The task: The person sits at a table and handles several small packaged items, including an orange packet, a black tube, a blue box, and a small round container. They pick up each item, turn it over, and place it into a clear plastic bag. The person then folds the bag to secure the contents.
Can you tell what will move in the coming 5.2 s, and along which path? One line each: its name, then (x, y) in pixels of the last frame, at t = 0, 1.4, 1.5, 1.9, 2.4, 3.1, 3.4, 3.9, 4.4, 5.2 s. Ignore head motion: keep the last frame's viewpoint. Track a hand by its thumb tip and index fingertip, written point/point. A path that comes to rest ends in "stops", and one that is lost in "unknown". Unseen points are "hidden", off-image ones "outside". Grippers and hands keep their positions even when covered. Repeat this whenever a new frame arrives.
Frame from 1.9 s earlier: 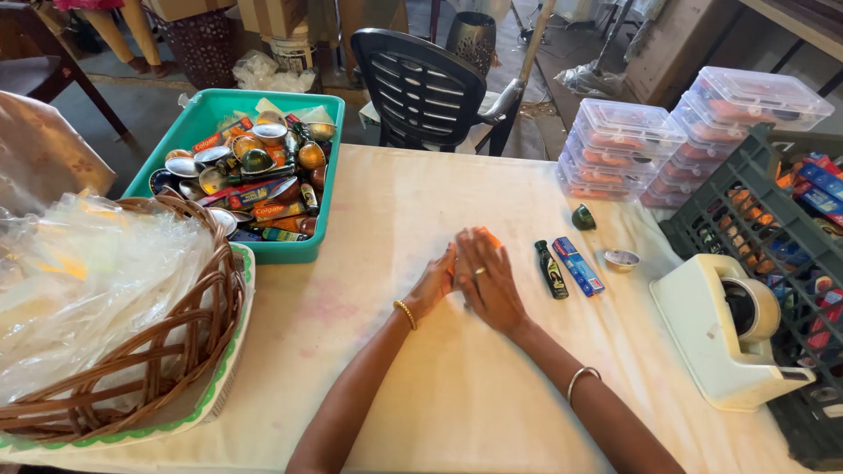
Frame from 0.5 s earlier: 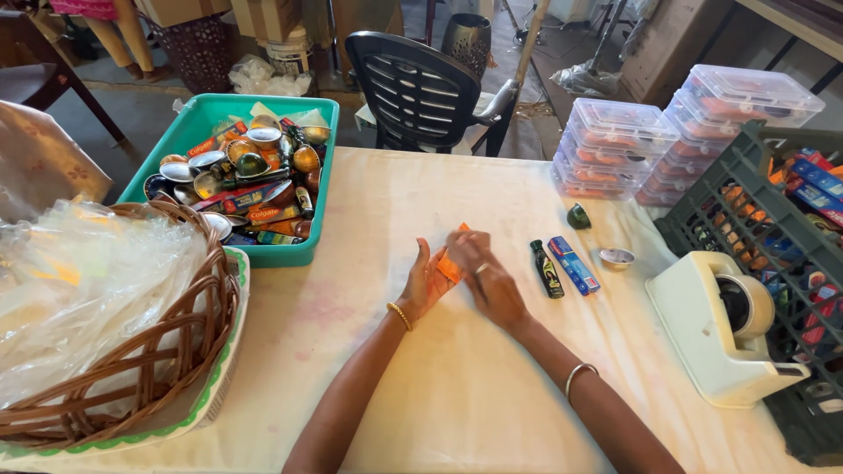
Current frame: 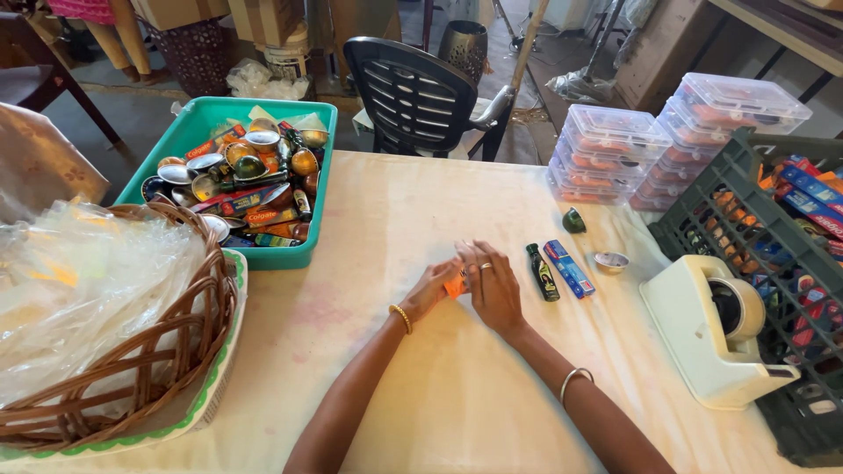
orange packet: (454, 284) (440, 278) (431, 274) (442, 280) (440, 231) (422, 230) (432, 228) (435, 266) (448, 229) (424, 223)
small brown cloth: (466, 253) (460, 244) (451, 244) (446, 237) (445, 241) (423, 250) (426, 246) (462, 237) (438, 241) (423, 238)
left hand: (458, 260)/(475, 262) (436, 248)/(450, 245) (419, 240)/(443, 245) (446, 254)/(454, 247) (409, 234)/(435, 231) (382, 233)/(422, 227) (383, 234)/(423, 227) (414, 236)/(448, 238) (406, 233)/(435, 229) (380, 231)/(419, 227)
right hand: (475, 264)/(467, 243) (455, 274)/(450, 243) (440, 269)/(437, 240) (456, 247)/(454, 229) (430, 268)/(422, 237) (424, 282)/(409, 267) (425, 273)/(412, 255) (448, 248)/(446, 224) (417, 269)/(420, 234) (414, 275)/(402, 250)

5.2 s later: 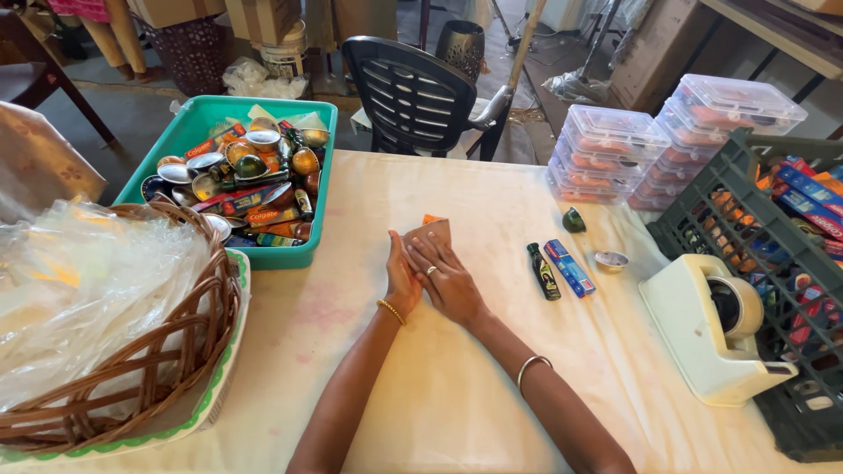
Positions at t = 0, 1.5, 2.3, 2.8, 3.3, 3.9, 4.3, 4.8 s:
orange packet: (429, 221) (446, 285) (435, 246) (428, 221) (434, 243) (442, 269) (448, 286) (407, 228)
small brown cloth: (429, 236) (457, 250) (428, 245) (432, 243) (455, 236) (434, 249) (446, 248) (419, 250)
left hand: (386, 230)/(424, 225) (456, 265)/(458, 253) (413, 241)/(412, 233) (421, 251)/(410, 228) (425, 239)/(463, 245) (415, 234)/(443, 235) (454, 260)/(456, 263) (401, 234)/(410, 228)
right hand: (420, 273)/(408, 248) (472, 241)/(467, 242) (431, 266)/(428, 231) (428, 270)/(443, 224) (456, 246)/(466, 215) (443, 251)/(441, 222) (464, 241)/(455, 240) (426, 269)/(423, 232)

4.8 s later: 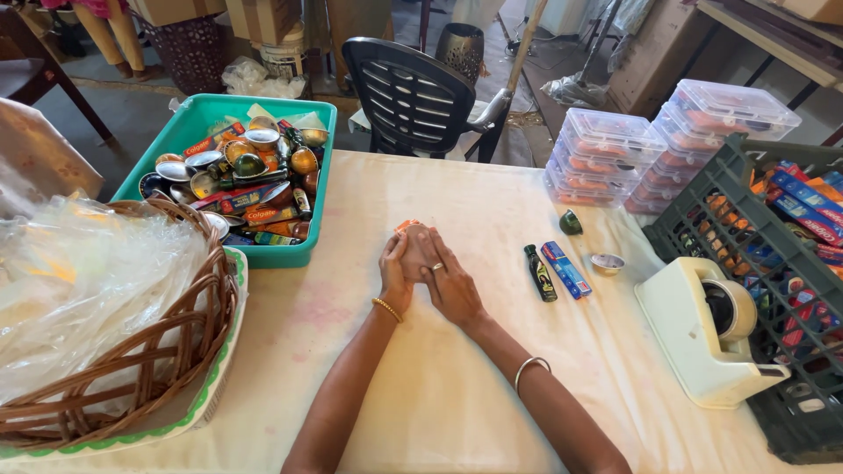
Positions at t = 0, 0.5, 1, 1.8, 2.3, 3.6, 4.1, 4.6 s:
orange packet: (406, 228) (421, 238) (427, 235) (437, 229) hidden (487, 419) (399, 395) (397, 348)
small brown cloth: (418, 250) (438, 248) (413, 245) (413, 239) (490, 221) (516, 390) (434, 373) (366, 356)
left hand: (400, 234)/(409, 229) (415, 238)/(421, 231) (413, 253)/(416, 234) (396, 231)/(431, 226) (476, 221)/(502, 232) (470, 373)/(516, 369) (383, 349)/(438, 353) (316, 336)/(378, 335)
right hand: (424, 269)/(423, 232) (447, 250)/(456, 234) (414, 279)/(413, 240) (423, 272)/(412, 241) (498, 239)/(496, 211) (518, 419)/(503, 402) (418, 400)/(413, 375) (340, 397)/(342, 376)

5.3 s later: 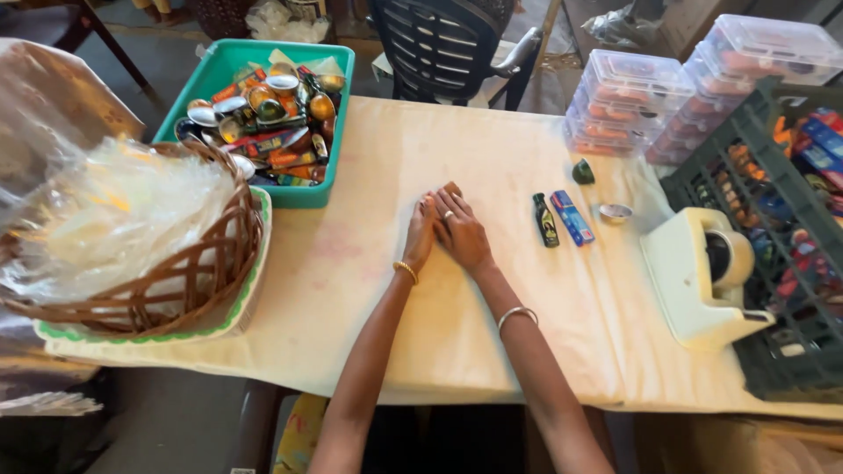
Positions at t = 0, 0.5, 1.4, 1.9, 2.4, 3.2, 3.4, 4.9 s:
orange packet: (424, 200) (451, 179) (415, 221) (432, 203) (433, 202) (435, 201) (436, 200) (434, 186)
small brown cloth: (448, 194) (433, 190) (444, 185) (450, 183) (459, 191) (474, 203) (459, 186) (457, 187)
left hand: (428, 199)/(435, 193) (388, 184)/(434, 183) (382, 180)/(431, 182) (395, 180)/(442, 182) (431, 181)/(444, 210) (433, 182)/(461, 185) (450, 188)/(448, 180) (438, 184)/(440, 173)
right hand: (435, 219)/(433, 191) (427, 223)/(416, 200) (424, 209)/(417, 182) (448, 191)/(453, 166) (439, 211)/(443, 193) (440, 215)/(436, 197) (460, 193)/(456, 175) (460, 187)/(466, 170)

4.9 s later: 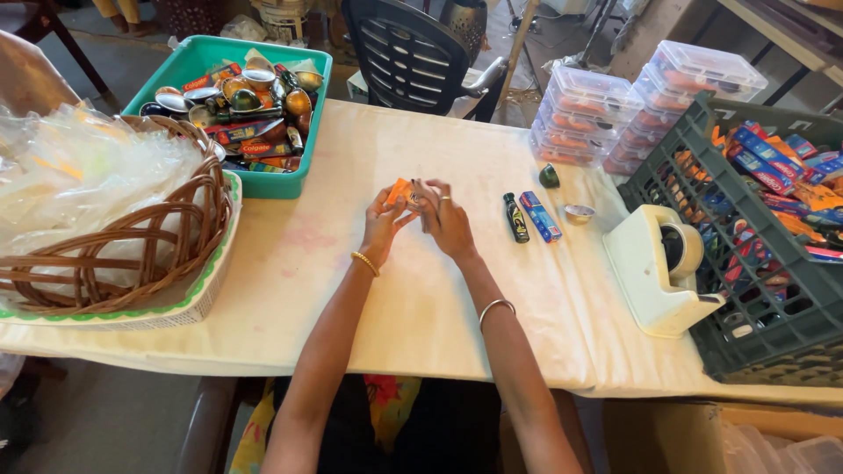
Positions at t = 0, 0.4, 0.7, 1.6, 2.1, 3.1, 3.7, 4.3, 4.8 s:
orange packet: (398, 198) (397, 193) (398, 190) (402, 183) (412, 239) (348, 203) stops
small brown cloth: (420, 198) (408, 207) (402, 205) (386, 197) (410, 205) (485, 198) (456, 203) (476, 200) (481, 187)
small black bottle: (515, 219) (515, 219) (515, 219) (515, 219) (515, 219) hidden (458, 235) (451, 198) (447, 211)
left hand: (402, 196)/(405, 186) (393, 197)/(393, 186) (372, 187)/(398, 183) (346, 187)/(389, 180) (427, 210)/(424, 220) (398, 206)/(392, 191) (449, 232)/(447, 220) (426, 208)/(430, 193) (435, 211)/(428, 188)
right hand: (423, 197)/(428, 181) (408, 207)/(411, 201) (399, 212)/(395, 187) (381, 225)/(377, 195) (417, 203)/(424, 202) (485, 215)/(498, 192) (467, 178)/(456, 193) (495, 177)/(467, 184) (479, 176)/(464, 191)

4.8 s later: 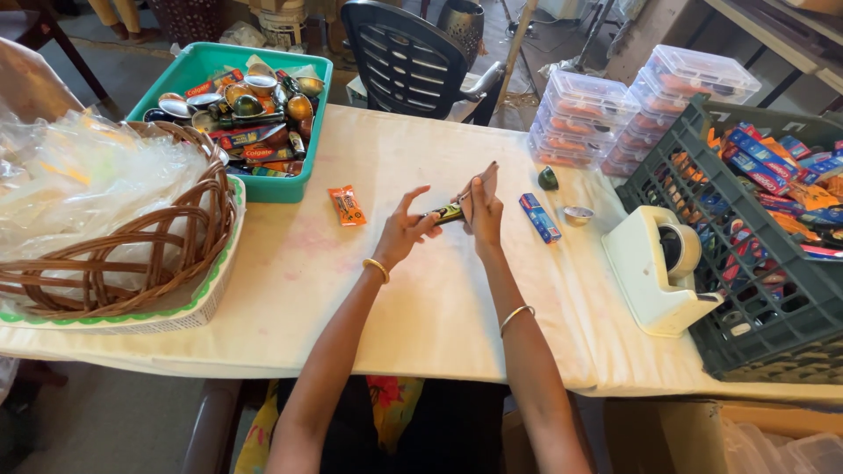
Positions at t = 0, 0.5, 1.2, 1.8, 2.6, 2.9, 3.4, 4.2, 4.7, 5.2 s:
small brown cloth: (479, 188) (459, 192) (452, 195) (432, 209) (426, 208) (445, 190) (425, 204) (421, 196) (405, 196) (429, 200)
small black bottle: (445, 213) (430, 213) (428, 211) (410, 202) (400, 200) (409, 205) (421, 224) (411, 218) (415, 218) (421, 218)
left hand: (433, 213)/(426, 190) (425, 212)/(421, 182) (425, 207)/(423, 191) (402, 195)/(394, 181) (403, 199)/(410, 204) (410, 205)/(418, 208) (416, 201)/(420, 232) (394, 196)/(405, 230) (360, 194)/(393, 203) (414, 203)/(417, 231)
right hand: (477, 178)/(462, 192) (453, 189)/(451, 211) (461, 181)/(442, 203) (437, 191)/(433, 213) (420, 202)/(420, 208) (462, 186)/(460, 187) (432, 195)/(424, 186) (423, 200)/(416, 185) (392, 227)/(387, 210) (434, 197)/(433, 176)

